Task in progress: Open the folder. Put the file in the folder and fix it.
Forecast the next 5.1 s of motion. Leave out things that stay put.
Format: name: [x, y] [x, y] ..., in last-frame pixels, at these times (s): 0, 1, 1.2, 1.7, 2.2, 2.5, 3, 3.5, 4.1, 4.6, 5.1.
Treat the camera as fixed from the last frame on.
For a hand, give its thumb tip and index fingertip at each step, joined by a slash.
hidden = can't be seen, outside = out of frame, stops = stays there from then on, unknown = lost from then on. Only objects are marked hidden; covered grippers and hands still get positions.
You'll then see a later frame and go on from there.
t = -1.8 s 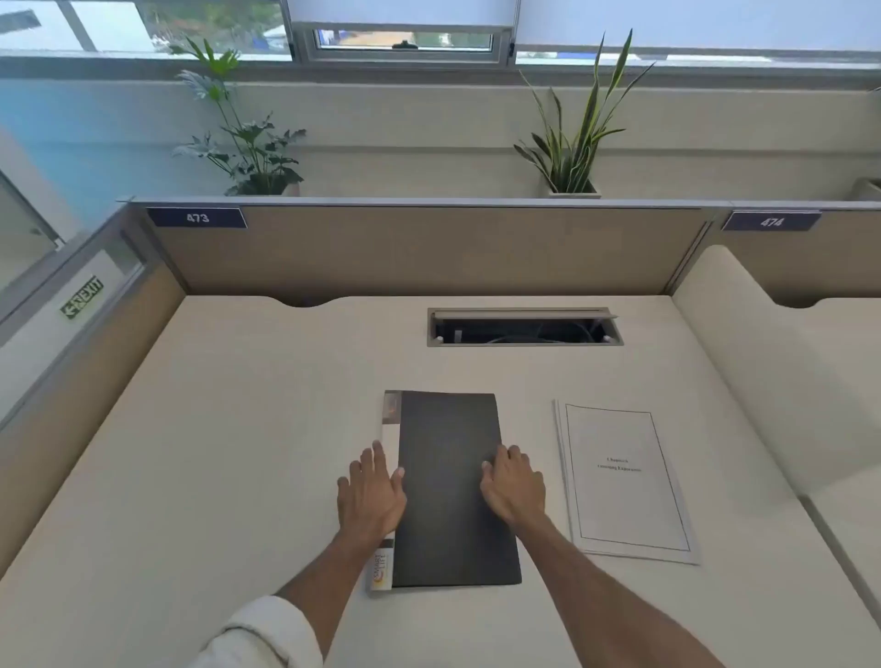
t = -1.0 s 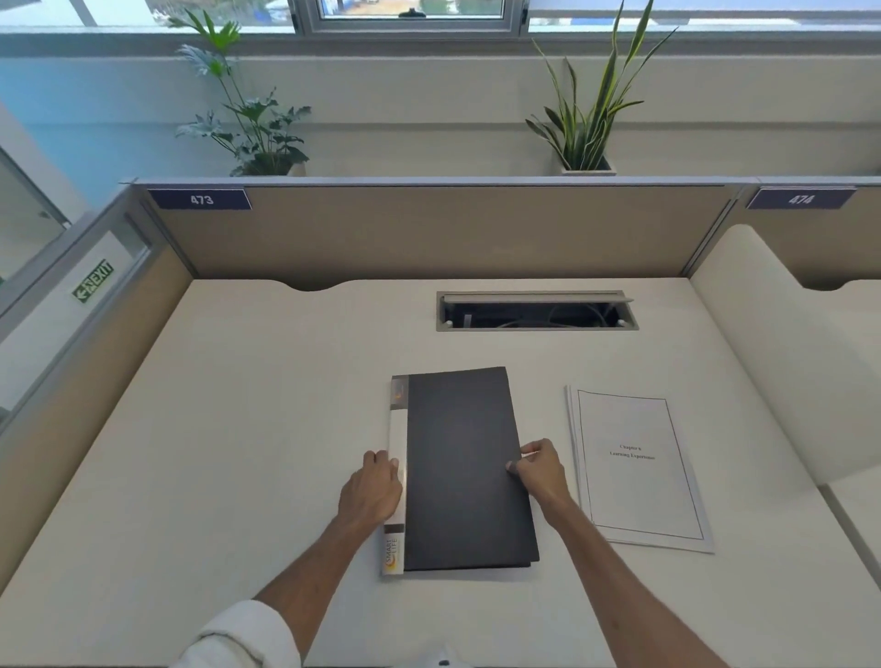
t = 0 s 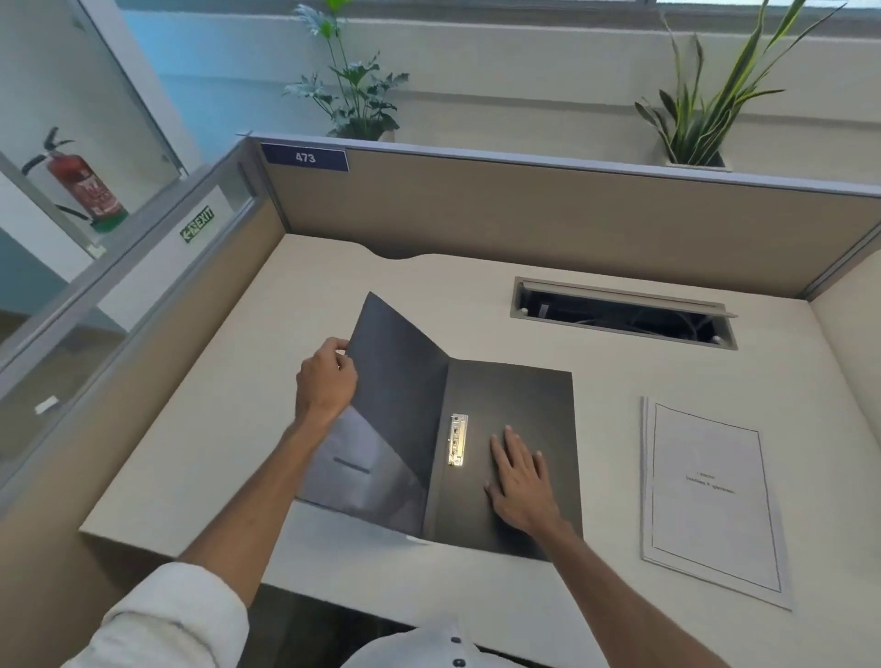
left hand: [339, 359]/[346, 350] [419, 433]/[402, 388] [454, 449]/[442, 399] [460, 452]/[445, 403] [454, 441]/[464, 423] [447, 424]/[460, 419] [457, 408]/[466, 377] [511, 409]/[506, 381] [655, 467]/[642, 437] [664, 478]/[643, 446] [648, 468]/[636, 456]
right hand: [488, 474]/[497, 430] [493, 452]/[503, 419] [503, 447]/[518, 412] [504, 450]/[520, 418] [504, 452]/[520, 419] [505, 451]/[521, 419] [505, 451]/[522, 418] [557, 447]/[570, 414] [746, 505]/[776, 481] [775, 509]/[788, 514] [775, 492]/[770, 490]

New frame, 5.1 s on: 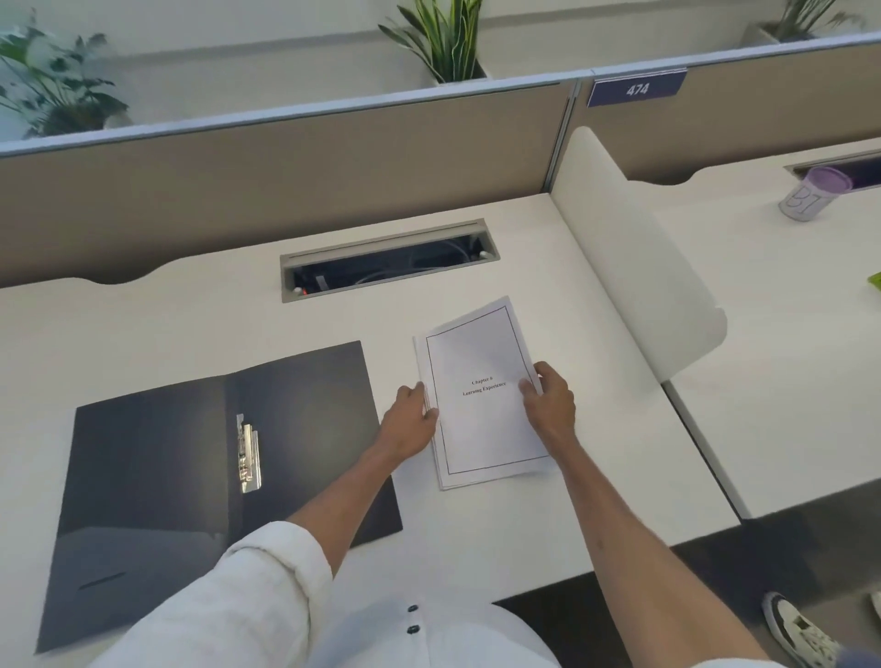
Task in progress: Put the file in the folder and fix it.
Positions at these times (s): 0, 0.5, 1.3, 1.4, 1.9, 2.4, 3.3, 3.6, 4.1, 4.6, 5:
stack of white printed sheets: [483, 393] [390, 404] [311, 448] stops
left hand: [431, 408]/[424, 399] [315, 427]/[312, 398] [223, 508]/[239, 489] [224, 510]/[239, 489] [242, 513]/[249, 490] [246, 513]/[252, 504] [244, 517]/[239, 497] [278, 564]/[256, 486] [280, 564]/[265, 481] [277, 558]/[269, 481] [277, 555]/[269, 481]
right hand: [529, 385]/[529, 383] [434, 399]/[437, 397] [356, 439]/[360, 432] [355, 439]/[359, 432] [358, 433]/[373, 426] [360, 436]/[369, 430] [368, 432]/[370, 428] [331, 401]/[330, 382] [299, 381]/[287, 370] [294, 381]/[289, 372] [291, 383]/[281, 373]

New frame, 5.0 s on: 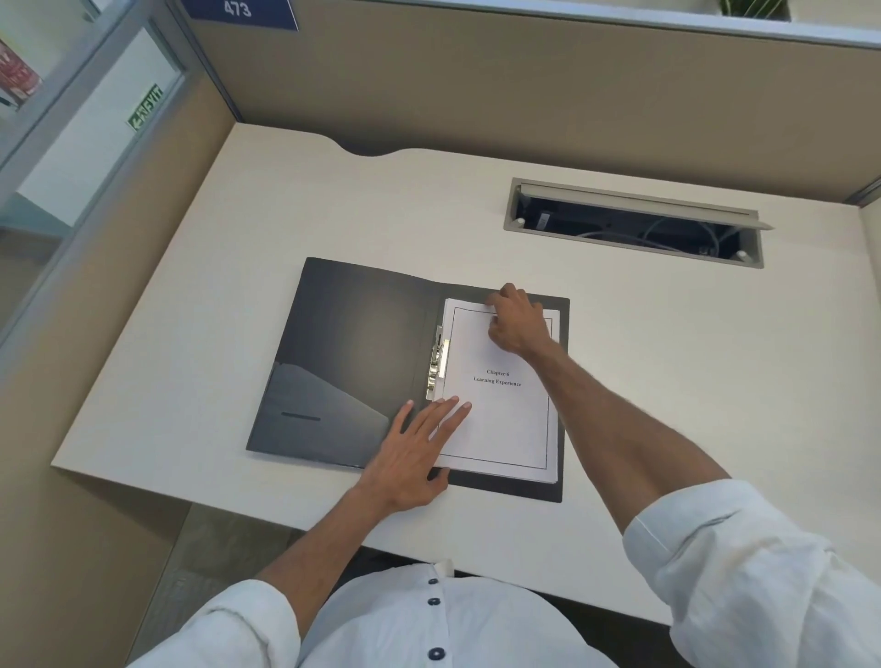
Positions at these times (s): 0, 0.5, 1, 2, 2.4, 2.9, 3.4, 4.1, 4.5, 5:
left hand: [448, 468]/[464, 403] [429, 425]/[418, 402] [424, 440]/[422, 425] [426, 447]/[430, 431] [426, 446]/[431, 431] [414, 398]/[410, 375] [424, 357]/[424, 326] [434, 335]/[441, 332] [426, 379]/[430, 377] [434, 389]/[411, 338]
right hand: [506, 319]/[494, 303] [587, 417]/[568, 395] [581, 464]/[561, 449] [583, 461]/[564, 453] [582, 456]/[564, 447] [518, 409]/[520, 368] [485, 407]/[484, 362] stops

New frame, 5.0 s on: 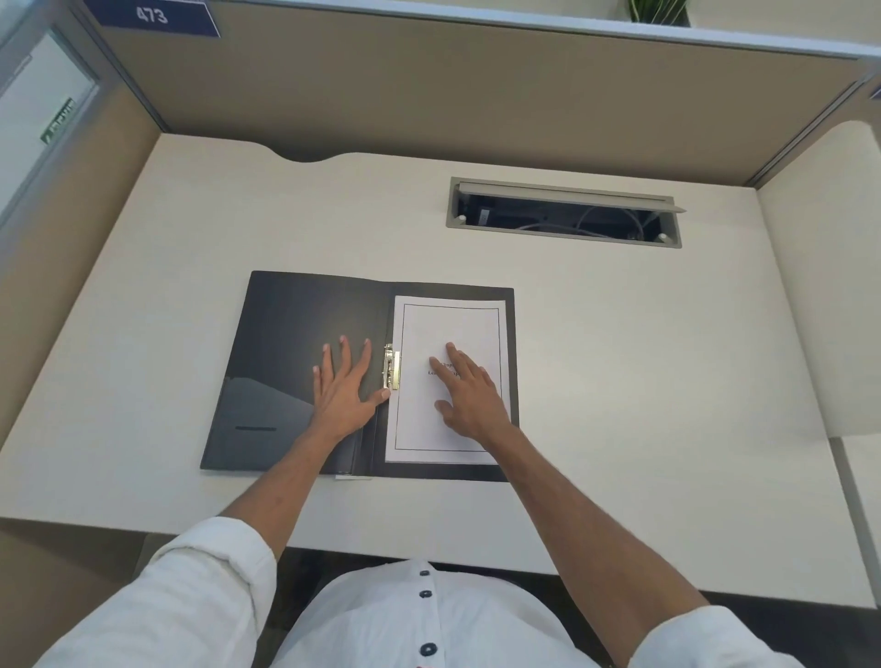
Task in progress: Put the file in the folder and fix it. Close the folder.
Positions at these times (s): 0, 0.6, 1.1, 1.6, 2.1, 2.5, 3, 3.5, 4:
black folder: [370, 373] [370, 373] [370, 373] [361, 378] [368, 383] [434, 384] [463, 382] [452, 386] [437, 373]
left hand: [389, 386]/[363, 339] [372, 389]/[350, 343] [261, 382]/[232, 354] [201, 371]/[211, 357] [262, 353]/[286, 340] [408, 364]/[416, 319] [443, 397]/[441, 354] [432, 410]/[432, 366] [410, 405]/[403, 361]
right hand: [441, 398]/[436, 354] [436, 397]/[433, 353] [329, 410]/[330, 355] [331, 413]/[313, 361] [331, 353]/[329, 329] [452, 308]/[434, 330] [533, 389]/[534, 376] [491, 405]/[494, 369] [451, 398]/[455, 357]

